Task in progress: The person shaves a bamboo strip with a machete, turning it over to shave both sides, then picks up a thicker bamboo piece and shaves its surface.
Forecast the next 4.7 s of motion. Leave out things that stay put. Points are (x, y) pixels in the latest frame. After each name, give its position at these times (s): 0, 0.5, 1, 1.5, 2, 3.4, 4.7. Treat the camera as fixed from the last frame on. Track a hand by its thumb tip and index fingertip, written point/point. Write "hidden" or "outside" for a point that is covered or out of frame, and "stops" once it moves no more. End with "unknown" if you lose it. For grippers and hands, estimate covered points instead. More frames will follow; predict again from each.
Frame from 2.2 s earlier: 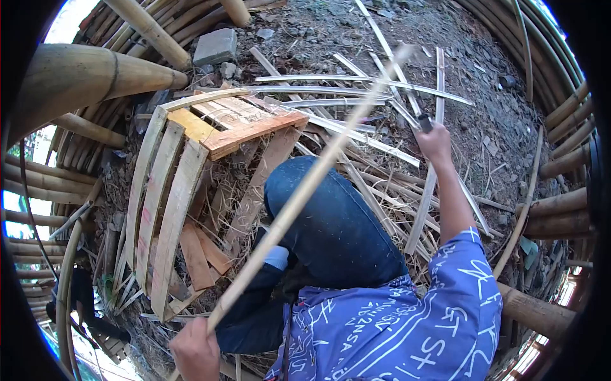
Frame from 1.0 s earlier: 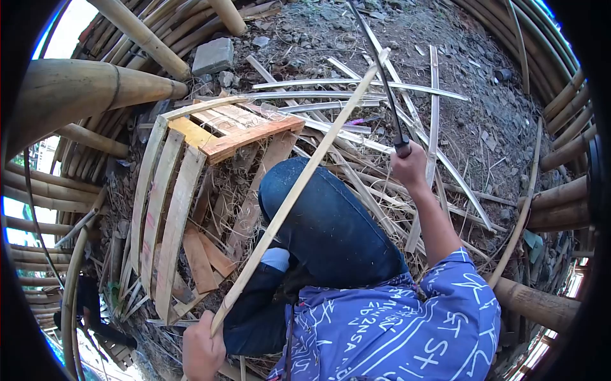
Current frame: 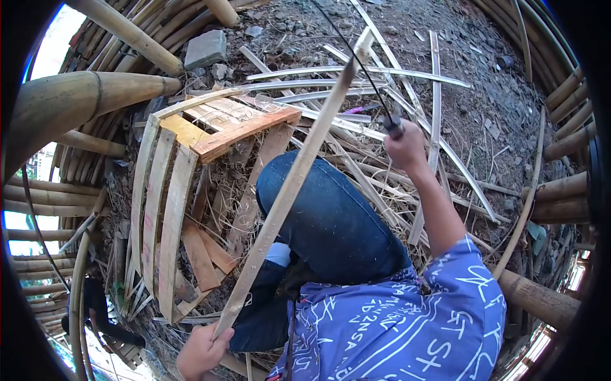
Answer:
long flat bamboo strip: (273, 224) (241, 213) (192, 225) (190, 173) (186, 159) (197, 160) (152, 165)
machete with dark blade: (366, 74) (385, 90) (407, 45) (306, 65) (234, 116) (235, 121) (242, 78)
left hand: (232, 329)/(226, 338) (217, 303)/(216, 315) (191, 271)/(184, 286) (187, 200)/(174, 209) (182, 179)/(176, 175) (197, 183)/(175, 183) (159, 200)/(135, 206)
right hand: (390, 130)/(390, 130) (377, 141)/(381, 143) (396, 121)/(400, 118) (335, 155)/(342, 149) (278, 183)/(282, 177) (272, 196)/(277, 187) (281, 163)/(289, 158)

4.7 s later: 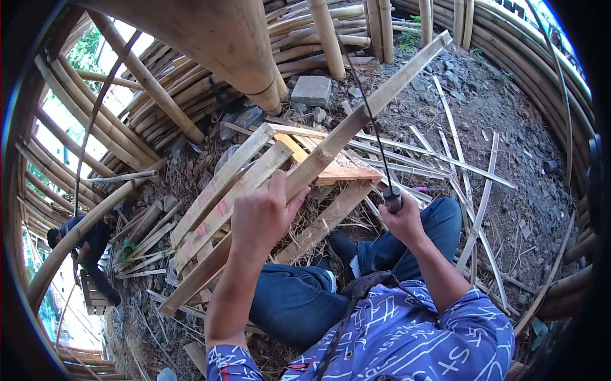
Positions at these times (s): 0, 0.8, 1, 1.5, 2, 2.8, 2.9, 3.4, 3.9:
long flat bamboo strip: (317, 161) (330, 174) (326, 168) (332, 175) (341, 188) (339, 187) (335, 187) (331, 187) (341, 196)
machete with dark blade: (376, 135) (366, 129) (393, 124) (367, 141) (416, 159) (410, 159) (387, 168) (389, 161) (404, 168)
left hand: (308, 187)/(282, 182) (311, 202)/(286, 194) (310, 197)/(283, 193) (312, 203)/(290, 194) (312, 217)/(296, 198) (301, 217)/(290, 201) (299, 216)/(288, 200) (294, 220)/(282, 204) (296, 224)/(289, 207)
right hand: (381, 204)/(387, 202) (375, 205)/(385, 209) (374, 209)/(382, 212) (352, 238)/(364, 237) (376, 226)/(386, 228) (362, 249)/(374, 247) (353, 265)/(366, 259) (364, 252)/(377, 250) (358, 254)/(372, 253)

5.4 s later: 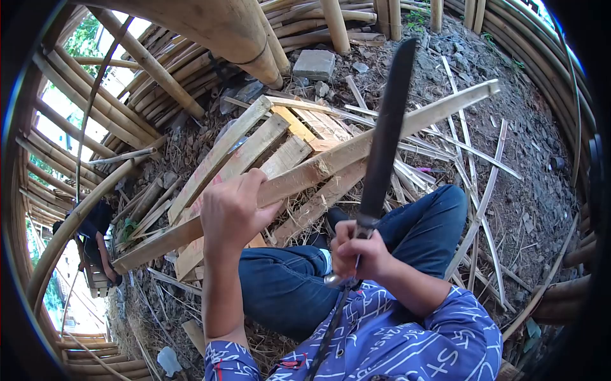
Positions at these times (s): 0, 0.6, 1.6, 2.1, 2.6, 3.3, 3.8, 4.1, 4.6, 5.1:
long flat bamboo strip: (320, 167) (306, 154) (310, 164) (301, 153) (360, 190) (372, 216) (372, 214) (368, 213) (370, 209) (360, 202)
machete with dark blade: (384, 150) (371, 143) (344, 153) (386, 137) (503, 200) (407, 142) (426, 134) (454, 121) (406, 146) (376, 142)
left hand: (272, 198)/(261, 180) (265, 195)/(252, 178) (265, 199)/(253, 182) (263, 188)/(247, 170) (344, 220)/(313, 212) (345, 240)/(321, 228) (343, 242)/(321, 230) (338, 242)/(316, 229) (342, 236)/(319, 226) (333, 232)/(312, 223)
right hand: (338, 247)/(351, 244) (345, 238)/(357, 236) (322, 261)/(332, 255) (360, 242)/(372, 239) (482, 228)/(485, 226) (442, 212)/(447, 209) (452, 204)/(455, 203) (464, 188)/(467, 190) (435, 216)/(435, 210) (429, 194)/(435, 190)

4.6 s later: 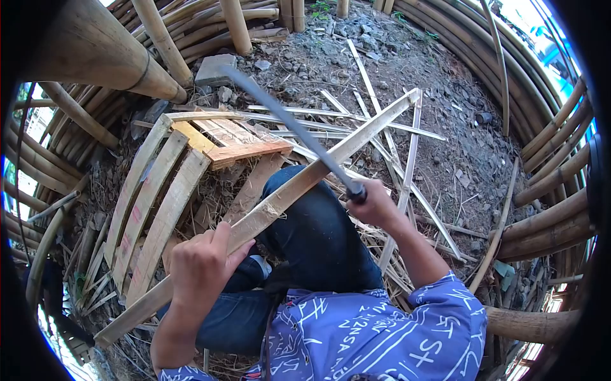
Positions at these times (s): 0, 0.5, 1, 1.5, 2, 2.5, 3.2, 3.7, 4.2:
long flat bamboo strip: (270, 210) (258, 204) (262, 201) (262, 202) (266, 201) (262, 202) (256, 203) stops
machete with dark blade: (304, 135) (272, 138) (326, 141) (362, 92) (354, 97) (349, 121) (372, 96) (370, 103) (298, 127)
left hand: (249, 243)/(223, 239) (239, 241)/(216, 237) (243, 237)/(220, 233) (238, 239)/(217, 237) (241, 237)/(218, 236) (237, 239)/(218, 230) (230, 243)/(212, 231) stops
right hand: (350, 198)/(349, 192) (339, 177)/(345, 172) (341, 178)/(346, 180) (366, 153)/(373, 159) (364, 155)/(367, 161) (359, 161)/(362, 167) (372, 149)/(376, 156) (374, 155)/(378, 160) (350, 180)/(360, 181)

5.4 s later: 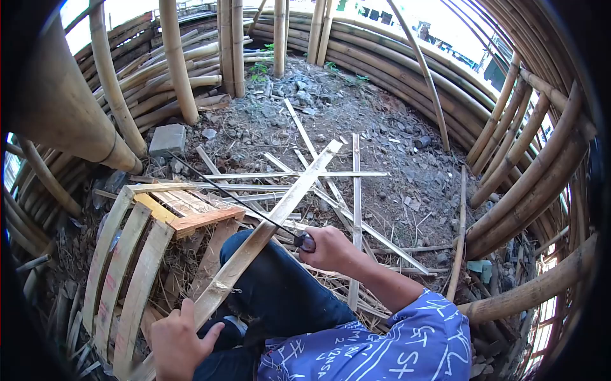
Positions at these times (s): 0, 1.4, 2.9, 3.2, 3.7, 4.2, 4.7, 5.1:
long flat bamboo strip: (227, 278) (222, 282) (216, 280) (212, 285) (235, 311) (205, 285) (258, 253) (257, 255)
machete with dark blade: (253, 210) (283, 170) (289, 164) (287, 162) (327, 166) (351, 193) (256, 203) (268, 197)
left hand: (211, 320)/(189, 313) (186, 322)/(184, 313) (184, 322)/(182, 306) (178, 330)/(174, 313) (195, 344)/(197, 326) (178, 327)/(173, 316) (234, 276)/(231, 279) (238, 272)/(237, 278)
right hand: (301, 250)/(308, 241) (321, 205)/(321, 203) (324, 195)/(326, 191) (321, 191)/(323, 188) (337, 189)/(341, 187) (340, 223)/(341, 225) (299, 246)/(300, 241) (302, 232)/(303, 228)

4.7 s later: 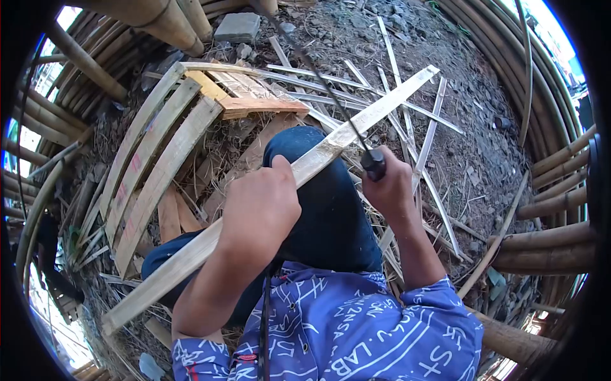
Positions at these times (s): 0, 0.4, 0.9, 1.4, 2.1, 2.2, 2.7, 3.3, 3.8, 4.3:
long flat bamboo strip: (320, 156) (319, 158) (312, 162) (323, 157) (310, 165) (310, 165) (304, 172) (299, 186) (280, 209) (258, 245)
machete with dark blade: (334, 97) (347, 98) (376, 77) (359, 103) (341, 120) (343, 121) (366, 110) (366, 106) (363, 97) (400, 88)
left hand: (280, 177)/(275, 180) (286, 173)/(283, 180) (274, 180)/(269, 186) (289, 167)/(285, 175) (275, 175)/(274, 181) (275, 175)/(274, 181) (265, 184)/(262, 188) (241, 216)/(238, 220) (211, 250)/(209, 239) (183, 272)/(187, 274)
right hand: (368, 166)/(371, 160) (373, 151)/(376, 147) (389, 129)/(391, 128) (380, 174)/(383, 168) (376, 171)/(377, 164) (378, 168)/(379, 162) (387, 154)/(390, 148) (387, 146)/(389, 143) (383, 132)/(385, 132) (404, 135)/(407, 136)

